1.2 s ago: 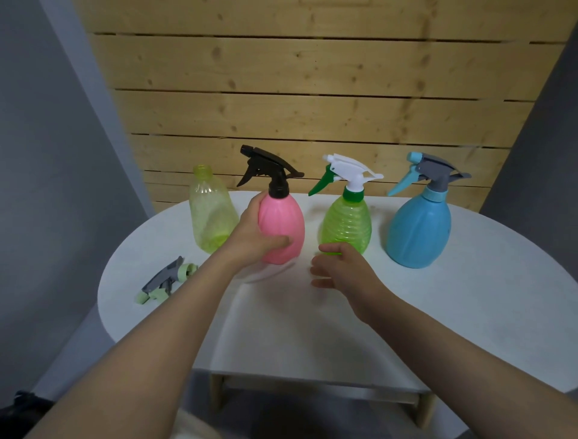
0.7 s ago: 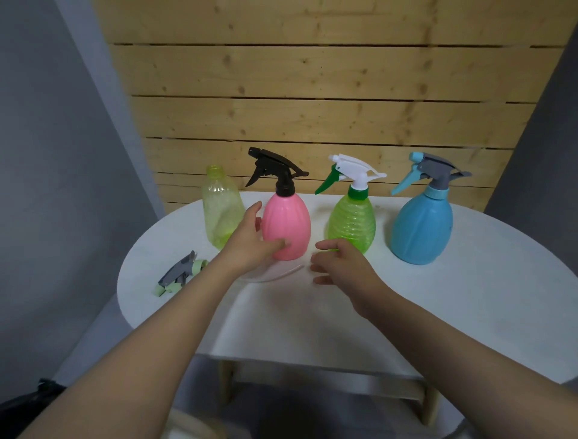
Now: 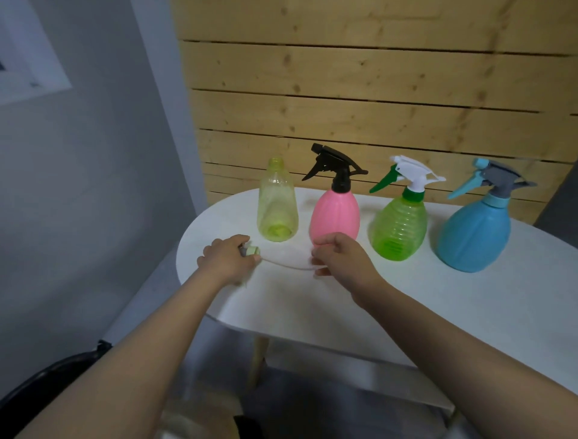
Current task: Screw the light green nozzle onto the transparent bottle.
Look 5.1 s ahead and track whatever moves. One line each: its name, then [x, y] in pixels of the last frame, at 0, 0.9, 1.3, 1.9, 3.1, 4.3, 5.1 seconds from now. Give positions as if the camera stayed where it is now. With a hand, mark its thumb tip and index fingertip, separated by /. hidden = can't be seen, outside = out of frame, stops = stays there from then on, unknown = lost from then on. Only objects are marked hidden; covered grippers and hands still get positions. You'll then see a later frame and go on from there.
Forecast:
transparent yellow-green bottle: [277, 204] [265, 200] [297, 200] [480, 257] [467, 272] [468, 312] [424, 275]
light green and gray spray nozzle: [242, 251] [228, 266] [231, 274] [291, 247] [307, 228] [379, 273] [339, 259]
left hand: [261, 254]/[248, 236] [243, 267]/[242, 256] [264, 258]/[255, 269] [321, 232]/[314, 233] [333, 229]/[319, 212] [401, 289]/[404, 270] [363, 266]/[364, 251]
right hand: [315, 250]/[314, 242] [251, 210]/[282, 190] [284, 223]/[311, 185] [471, 278]/[477, 226] [478, 298]/[468, 238] [464, 308]/[435, 284] [485, 249]/[448, 282]

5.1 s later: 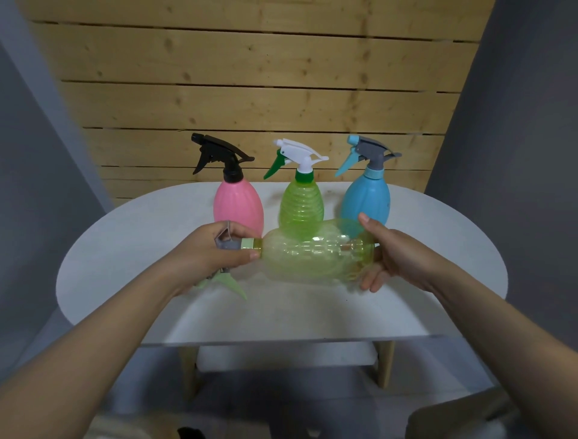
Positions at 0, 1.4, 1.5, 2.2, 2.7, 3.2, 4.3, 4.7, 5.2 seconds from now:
transparent yellow-green bottle: [314, 251] [309, 239] [310, 246] [316, 246] [310, 241] [310, 241] [305, 251] [257, 199] [166, 204]
light green and gray spray nozzle: [224, 251] [220, 244] [219, 246] [226, 247] [221, 242] [221, 243] [212, 234] [166, 118] [93, 119]
left hand: [257, 253]/[257, 237] [253, 241]/[250, 227] [254, 246]/[253, 231] [259, 252]/[255, 234] [254, 242]/[251, 228] [254, 244]/[250, 230] [247, 238]/[249, 218] [235, 210]/[243, 196] [184, 204]/[155, 185]
right hand: [358, 219]/[341, 253] [352, 231]/[333, 213] [351, 236]/[332, 221] [356, 224]/[337, 233] [350, 242]/[337, 215] [349, 238]/[334, 213] [342, 228]/[320, 248] [297, 210]/[266, 209] [234, 236]/[235, 222]

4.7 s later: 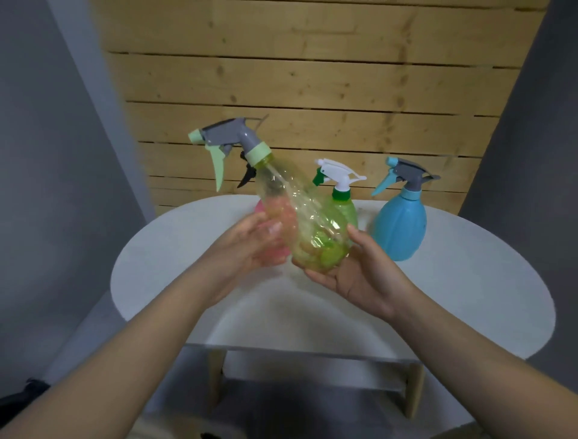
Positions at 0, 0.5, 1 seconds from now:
transparent yellow-green bottle: [301, 214] [215, 214] [220, 220]
light green and gray spray nozzle: [228, 139] [163, 137] [205, 153]
left hand: [284, 223]/[287, 211] [232, 215]/[205, 197] [230, 228]/[203, 203]
right hand: [339, 226]/[307, 224] [275, 248]/[275, 234] [272, 264]/[271, 254]

